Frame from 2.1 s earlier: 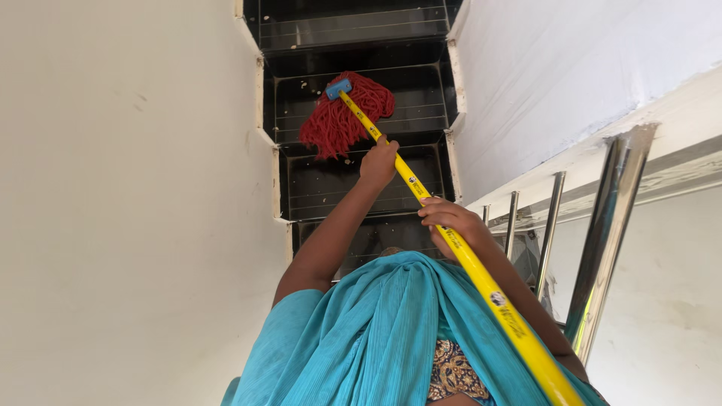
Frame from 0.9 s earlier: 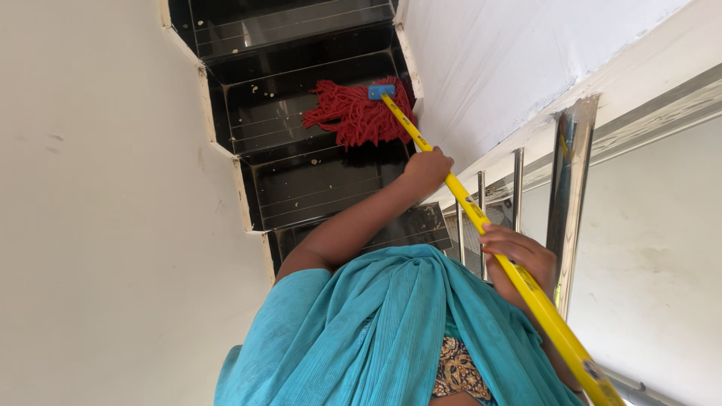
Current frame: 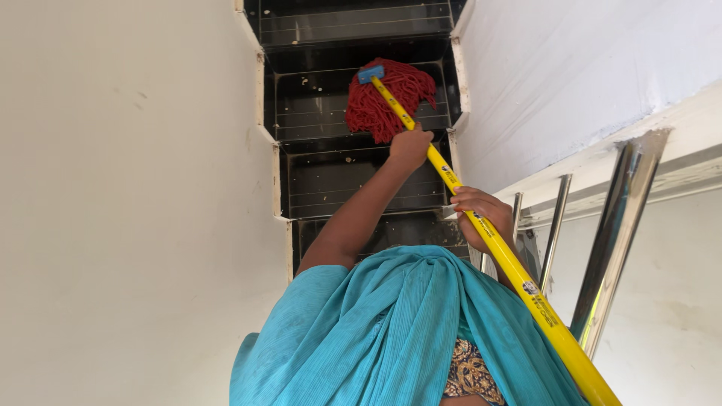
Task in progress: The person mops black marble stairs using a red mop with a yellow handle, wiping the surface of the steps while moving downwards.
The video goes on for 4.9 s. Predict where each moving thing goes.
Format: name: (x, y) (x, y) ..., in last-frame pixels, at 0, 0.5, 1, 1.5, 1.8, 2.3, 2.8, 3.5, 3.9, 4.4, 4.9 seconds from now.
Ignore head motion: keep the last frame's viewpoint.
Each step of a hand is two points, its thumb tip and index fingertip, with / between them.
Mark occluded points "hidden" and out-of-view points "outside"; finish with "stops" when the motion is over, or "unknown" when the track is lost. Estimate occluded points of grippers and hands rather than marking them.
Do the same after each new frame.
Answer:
red mop with yellow handle: (444, 171) (391, 163) (370, 167) (394, 185) (420, 197) (460, 183) (494, 199) (454, 189) (374, 156) (373, 163) (398, 189)
left hand: (422, 148)/(424, 140) (369, 144)/(371, 137) (352, 148)/(350, 140) (369, 169)/(365, 159) (394, 182)/(392, 173) (440, 160)/(441, 155) (470, 176)/(472, 170) (431, 170)/(429, 163) (358, 139)/(358, 131) (353, 149)/(351, 140) (369, 174)/(367, 167)
right hand: (459, 212)/(457, 208) (404, 197)/(403, 195) (390, 204)/(388, 203) (423, 222)/(423, 222) (453, 240)/(454, 240) (477, 226)/(476, 224) (513, 247)/(513, 242) (475, 235)/(477, 232) (390, 190)/(387, 187) (394, 201)/(392, 198) (429, 229)/(429, 228)

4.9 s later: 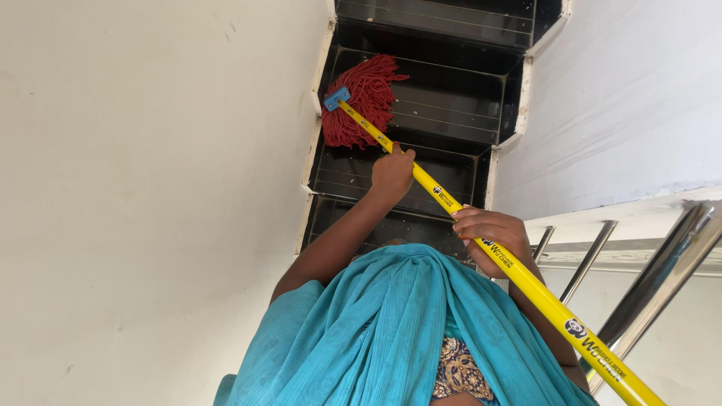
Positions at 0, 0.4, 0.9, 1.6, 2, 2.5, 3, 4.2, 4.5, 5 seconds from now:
red mop with yellow handle: (435, 191) (438, 172) (469, 178) (514, 209) (540, 240) (506, 203) (436, 165) (439, 179) (446, 183) (506, 218)
left hand: (406, 167)/(406, 160) (411, 151)/(413, 143) (446, 149)/(452, 143) (497, 176)/(502, 173) (513, 204)/(517, 200) (486, 170)/(489, 167) (414, 143)/(417, 138) (409, 157)/(411, 148) (415, 160)/(419, 151) (482, 190)/(486, 181)
right hand: (462, 239)/(463, 238) (459, 213)/(458, 210) (482, 221)/(483, 216) (515, 253)/(521, 249) (554, 301)/(558, 294) (513, 252)/(514, 247) (447, 203)/(448, 201) (462, 222)/(465, 222) (470, 225)/(470, 222) (520, 267)/(525, 266)

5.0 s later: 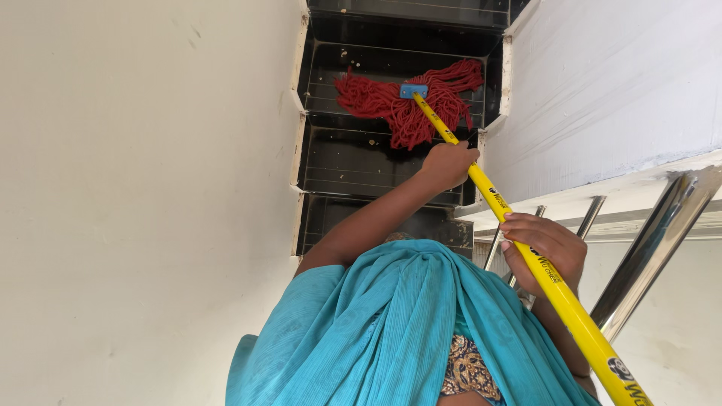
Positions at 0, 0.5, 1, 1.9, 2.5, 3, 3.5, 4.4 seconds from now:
red mop with yellow handle: (490, 193) (462, 164) (500, 189) (404, 163) (392, 133) (397, 149) (426, 178) (383, 151)
left hand: (466, 170)/(469, 161) (438, 143)/(444, 135) (510, 174)/(493, 161) (412, 142)/(403, 137) (383, 121)/(383, 110) (396, 124)/(381, 119) (422, 155)/(409, 150) (384, 124)/(375, 118)
right hand: (504, 237)/(508, 235) (473, 212)/(478, 200) (493, 224)/(517, 206) (392, 207)/(404, 191) (388, 180)/(399, 166) (401, 207)/(408, 187) (440, 251)/(449, 232) (378, 204)/(387, 189)

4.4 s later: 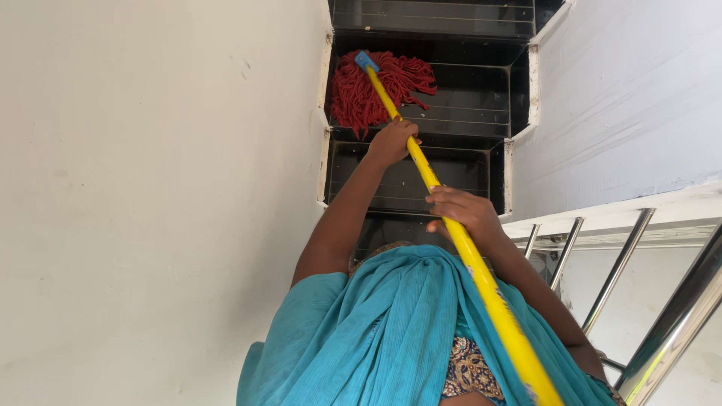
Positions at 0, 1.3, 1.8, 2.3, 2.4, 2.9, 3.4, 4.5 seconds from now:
red mop with yellow handle: (425, 170) (456, 176) (442, 173) (501, 208) (505, 206) (434, 155) (472, 176) (444, 163)
left hand: (421, 141)/(412, 134) (428, 150)/(433, 142) (416, 151)/(417, 144) (469, 182)/(473, 173) (471, 178)/(475, 170) (408, 133)/(412, 127) (436, 155)/(436, 151) (420, 139)/(425, 134)
right hand: (427, 227)/(437, 212) (468, 225)/(477, 210) (460, 232)/(470, 216) (540, 276)/(548, 262) (537, 264)/(545, 250) (438, 197)/(448, 186) (507, 229)/(514, 219) (450, 204)/(460, 192)

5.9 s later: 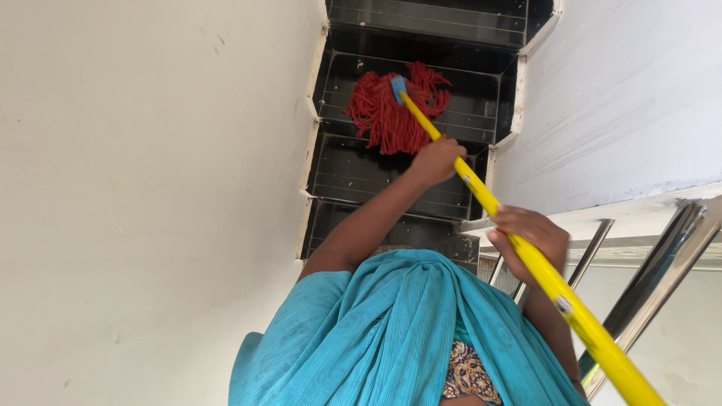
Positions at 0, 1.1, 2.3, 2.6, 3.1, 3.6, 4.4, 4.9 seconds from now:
red mop with yellow handle: (478, 189) (458, 203) (428, 205) (434, 227) (449, 270) (462, 244) (542, 290) (521, 321)
left hand: (456, 164)/(461, 159) (425, 179)/(426, 171) (400, 184)/(400, 176) (402, 201)/(400, 196) (425, 268)/(418, 250) (436, 211)/(439, 206) (518, 264)/(531, 256) (476, 300)/(476, 291)
right hand: (488, 231)/(498, 226) (485, 255)/(496, 250) (456, 258)/(460, 251) (468, 289)/(477, 280) (540, 349)/(539, 337) (487, 314)/(494, 307) (553, 368)/(568, 363) outside

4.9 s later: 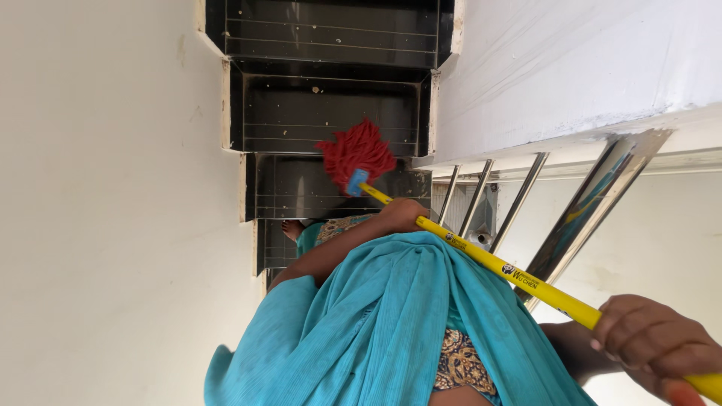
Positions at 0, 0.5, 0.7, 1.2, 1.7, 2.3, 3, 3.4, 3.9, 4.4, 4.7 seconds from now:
red mop with yellow handle: (458, 242) (423, 226) (410, 234) (369, 212) (365, 209) (395, 204) (370, 207) (367, 200) (435, 206) (444, 242) (400, 235)
left hand: (424, 232)/(423, 224) (413, 211)/(399, 206) (399, 217)/(382, 214) (364, 183)/(351, 181) (339, 188)/(343, 176) (377, 176)/(386, 170) (340, 179)/(345, 168) (340, 171)/(345, 161) (410, 169)/(421, 165) (424, 211)/(434, 209) (369, 204)/(379, 190)
right hand: (691, 394)/(659, 371) (579, 388)/(599, 394) (572, 395)/(583, 396) (481, 381)/(492, 373) (403, 295)/(412, 281) (412, 292)/(431, 290) (398, 283)/(413, 284) (392, 260)/(400, 266) (454, 258)/(452, 265) (467, 314)/(469, 327) (429, 307)/(439, 311)

